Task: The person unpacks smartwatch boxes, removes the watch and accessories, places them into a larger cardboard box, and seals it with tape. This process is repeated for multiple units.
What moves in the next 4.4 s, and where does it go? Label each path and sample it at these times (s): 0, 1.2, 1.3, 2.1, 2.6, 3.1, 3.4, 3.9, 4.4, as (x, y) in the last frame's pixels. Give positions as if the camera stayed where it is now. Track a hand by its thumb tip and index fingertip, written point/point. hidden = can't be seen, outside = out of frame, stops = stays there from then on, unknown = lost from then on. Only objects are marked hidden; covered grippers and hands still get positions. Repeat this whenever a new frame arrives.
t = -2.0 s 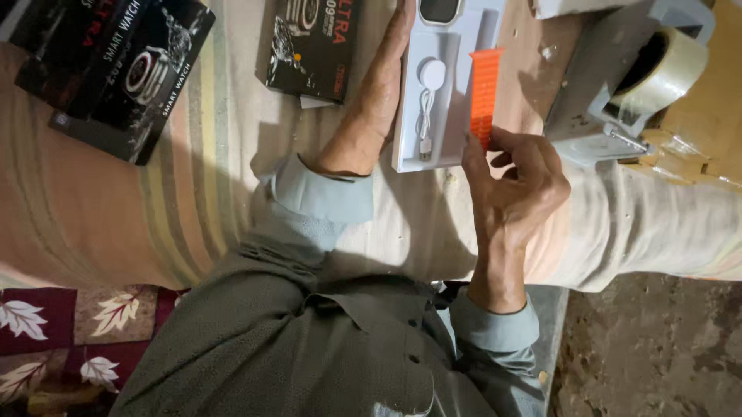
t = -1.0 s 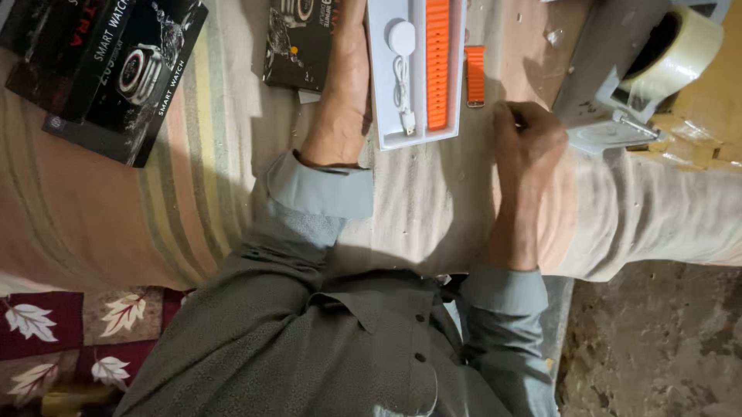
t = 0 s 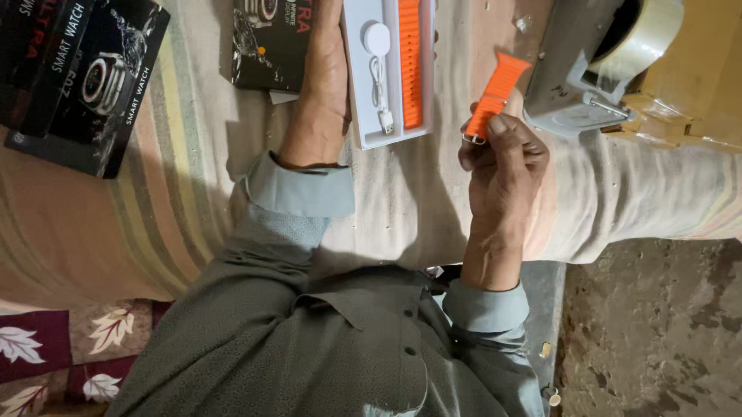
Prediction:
white watch tray: (388, 56) (383, 38) (398, 42) (452, 69) (454, 79) (447, 66) (436, 65) (430, 70) (453, 74)
long orange watch strap: (410, 63) (407, 33) (421, 47) (464, 90) (467, 102) (457, 90) (448, 89) (442, 97) hidden
orange watch strap with buckle: (495, 95) (410, 58) (422, 68) (462, 103) (464, 117) (455, 106) (446, 101) (441, 109) hidden
black ULTRA smartwatch box (lid): (271, 39) (271, 39) (271, 39) (271, 26) (559, 37) (520, 64) stops
white paper leaflet with QR codes: (283, 97) (283, 97) (283, 97) (283, 97) (283, 97) (283, 97) (276, 25) (279, 43) (486, 111)
left hand: outside outside outside (383, 54)/(421, 63) (438, 9)/(473, 10) (368, 31)/(412, 5) (351, 51)/(395, 37) (374, 56)/(410, 49) (429, 16)/(468, 17)
right hand: (495, 119)/(484, 114) (479, 76)/(474, 76) (476, 77)/(462, 76) (234, 41)/outside (525, 38)/outside (303, 91)/(310, 38) (264, 84)/outside (301, 52)/(318, 11) (505, 108)/(497, 108)

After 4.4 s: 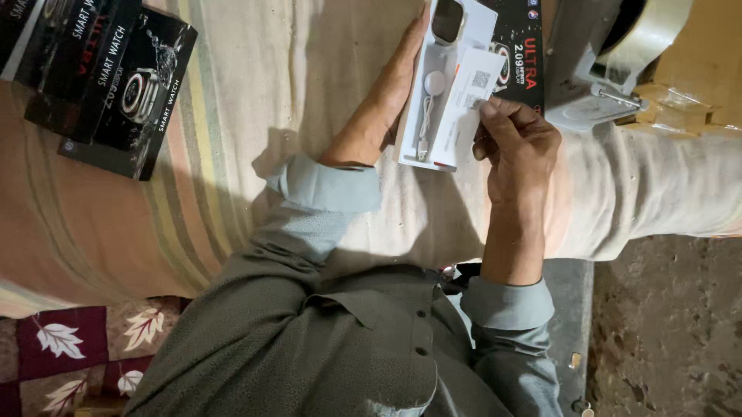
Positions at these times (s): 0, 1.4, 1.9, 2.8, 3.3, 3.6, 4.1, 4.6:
white watch tray: (445, 79) (455, 86) (448, 95) (465, 64) (423, 29) (390, 10) (422, 83) (406, 113)
long orange watch strap: hidden (462, 112) (456, 122) (462, 90) (407, 53) (373, 26) (419, 102) hidden
orange watch strap with buckle: hidden (457, 123) (449, 140) (452, 96) (395, 54) (359, 29) (408, 99) hidden
black ULTRA smartwatch box (lid): (515, 58) (515, 58) (515, 58) (515, 58) (510, 66) (491, 66) (515, 68) (452, 76)
white paper leaflet with QR codes: (466, 107) (499, 135) (436, 125) (436, 64) (407, 9) outside (414, 57) hidden
left hand: (418, 25)/(458, 25) (447, 22)/(479, 27) (431, 33)/(472, 44) outside/(450, 12) outside outside (382, 18)/(405, 32) (403, 25)/(429, 35)
right hand: (492, 107)/(485, 107) (521, 144)/(522, 141) (468, 117)/(466, 121) (544, 67)/(531, 76) (476, 98)/(527, 70) (468, 120)/(531, 71) (495, 150)/(540, 55) (470, 144)/(516, 62)

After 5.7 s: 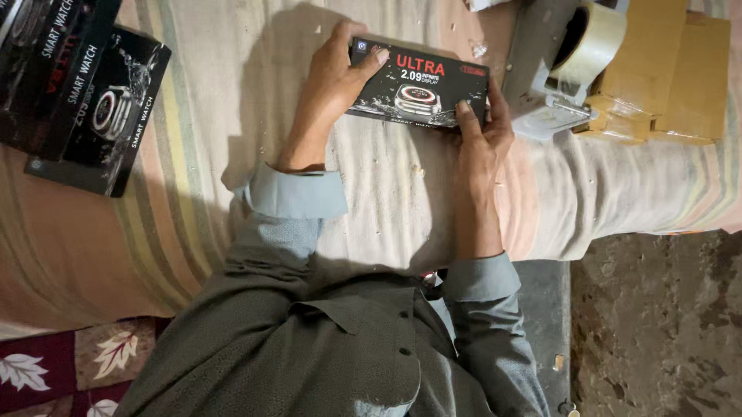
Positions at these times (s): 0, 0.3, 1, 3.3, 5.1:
black ULTRA smartwatch box (lid): (417, 86) (429, 82) (423, 86) (474, 66) (474, 66)
yellow-brown cardboard mailer box: hidden hidden hidden outside (384, 79)
left hand: (383, 50)/(364, 31) (389, 62)/(370, 33) (387, 71)/(368, 50) outside outside
right hand: (463, 104)/(487, 73) (472, 97)/(495, 68) (458, 97)/(486, 75) (444, 93)/(472, 79) (429, 91)/(458, 64)

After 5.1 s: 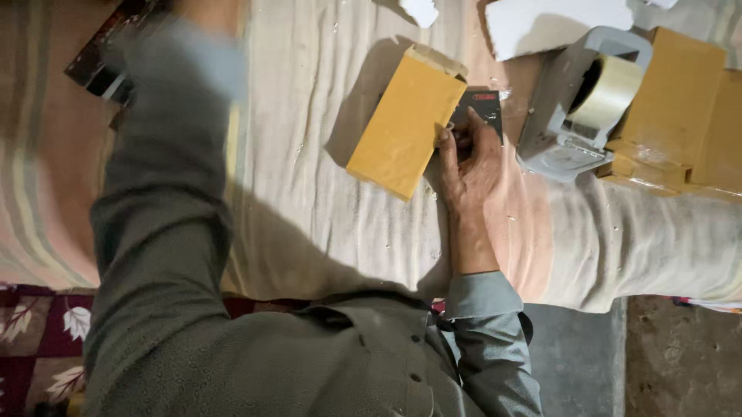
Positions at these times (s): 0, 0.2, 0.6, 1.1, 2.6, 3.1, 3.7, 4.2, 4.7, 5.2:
black ULTRA smartwatch box (lid): (478, 114) (478, 114) (478, 114) (478, 114) (513, 157) (555, 179) (499, 190) (467, 161) (410, 146) (458, 137)
yellow-brown cardboard mailer box: (406, 122) (406, 122) (405, 126) (419, 142) (353, 156) (354, 159) (350, 161) (341, 150) (349, 158) (454, 162)
left hand: (338, 17)/(317, 4) (366, 60)/(336, 58) (415, 90)/(401, 80) (409, 149)/(421, 103) (417, 99)/(405, 113) (416, 113)/(398, 130) (409, 107)/(389, 140) (352, 74)/(352, 106) (385, 94)/(379, 122) (407, 102)/(404, 80)
right hand: (442, 134)/(469, 113) (447, 134)/(469, 115) (437, 149)/(476, 111) (456, 165)/(462, 152) (572, 211)/(585, 192) (623, 227)/(674, 219) (558, 233)/(576, 219) (533, 175)/(593, 139) (398, 167)/(465, 105) (466, 186)/(521, 183)

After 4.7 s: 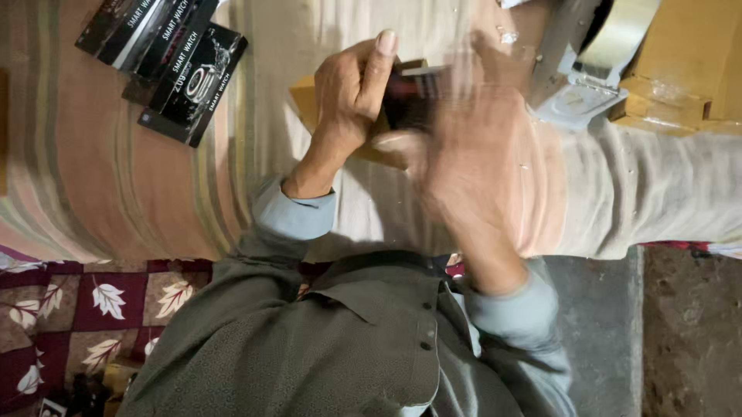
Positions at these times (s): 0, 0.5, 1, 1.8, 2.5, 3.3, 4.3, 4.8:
black ULTRA smartwatch box (lid): (415, 97) (473, 81) (514, 96) (531, 123) (554, 136) (572, 157) (558, 134) (608, 142)
yellow-brown cardboard mailer box: (354, 116) (460, 105) (492, 116) (511, 120) (520, 129) (476, 125) (421, 65) (351, 20)
left hand: (386, 42)/(384, 76) (408, 44)/(405, 24) (491, 91)/(478, 66) (538, 158)/(501, 76) (534, 175)/(475, 81) (475, 172)/(517, 92) (390, 134)/(503, 55) (354, 98)/outside
right hand: (402, 114)/(468, 37) (475, 130)/(533, 120) (522, 112)/(540, 111) (557, 141)/(553, 129) (527, 155)/(558, 119) (532, 175)/(534, 158) (509, 152)/(506, 140) (524, 158)/(580, 144)

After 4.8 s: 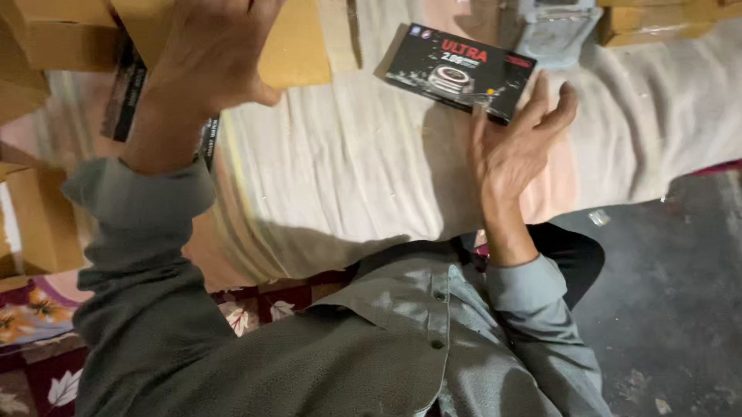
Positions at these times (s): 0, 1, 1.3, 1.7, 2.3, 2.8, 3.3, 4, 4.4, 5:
black ULTRA smartwatch box (lid): (459, 73) (459, 73) (459, 73) (428, 56) (393, 86) (416, 106) (430, 106) (438, 121) (435, 128) (342, 18)
yellow-brown cardboard mailer box: (249, 41) (357, 105) (347, 79) (282, 74) (276, 83) (297, 92) (308, 100) (336, 111) (327, 115) (364, 63)
left hand: (289, 107)/outside (383, 139)/(355, 13) (369, 132)/(344, 14) (310, 122)/(325, 21) (312, 134)/(331, 23) (329, 142)/(337, 18) (343, 148)/(360, 39) (392, 110)/(377, 61) (379, 61)/(372, 59) outside
right hand: (480, 108)/(532, 73) (411, 116)/(437, 80) (436, 109)/(468, 63) (437, 104)/(468, 26) (428, 141)/(448, 55) (439, 146)/(459, 82) (457, 143)/(466, 80) (452, 162)/(478, 107) (455, 177)/(467, 124) (410, 82)/outside

